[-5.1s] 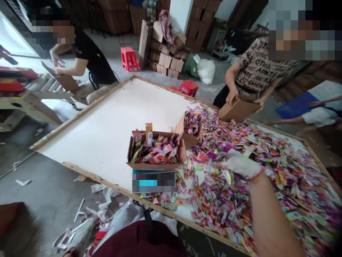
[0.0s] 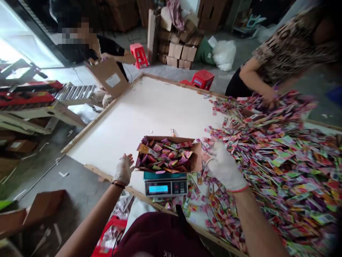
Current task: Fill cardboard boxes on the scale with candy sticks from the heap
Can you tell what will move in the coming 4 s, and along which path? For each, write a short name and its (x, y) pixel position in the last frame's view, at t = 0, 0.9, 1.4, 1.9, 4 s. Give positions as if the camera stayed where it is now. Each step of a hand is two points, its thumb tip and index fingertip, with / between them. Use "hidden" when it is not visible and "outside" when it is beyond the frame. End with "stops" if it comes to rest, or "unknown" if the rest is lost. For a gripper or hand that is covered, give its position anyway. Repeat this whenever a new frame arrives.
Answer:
left hand: (122, 157)/(131, 156) (114, 180)/(122, 179) (127, 197)/(131, 195) (132, 193)/(136, 192) (132, 187)/(134, 187)
right hand: (199, 154)/(205, 138) (162, 156)/(157, 143) unknown

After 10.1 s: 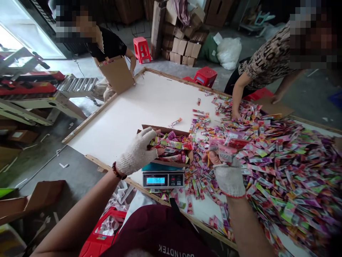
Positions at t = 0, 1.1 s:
handful of candy sticks: (227, 150) (193, 145)
left hand: (163, 148)/(163, 135) (185, 148)/(191, 141)
right hand: (206, 150)/(204, 156) (189, 153)/(188, 154)

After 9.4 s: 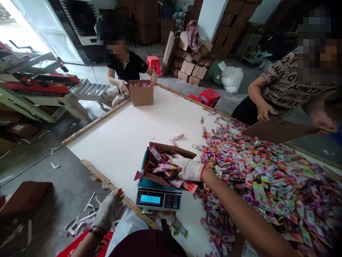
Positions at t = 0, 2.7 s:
left hand: (117, 192)/(120, 190) (133, 203)/(131, 204)
right hand: (178, 177)/(166, 162) (195, 159)/(193, 155)

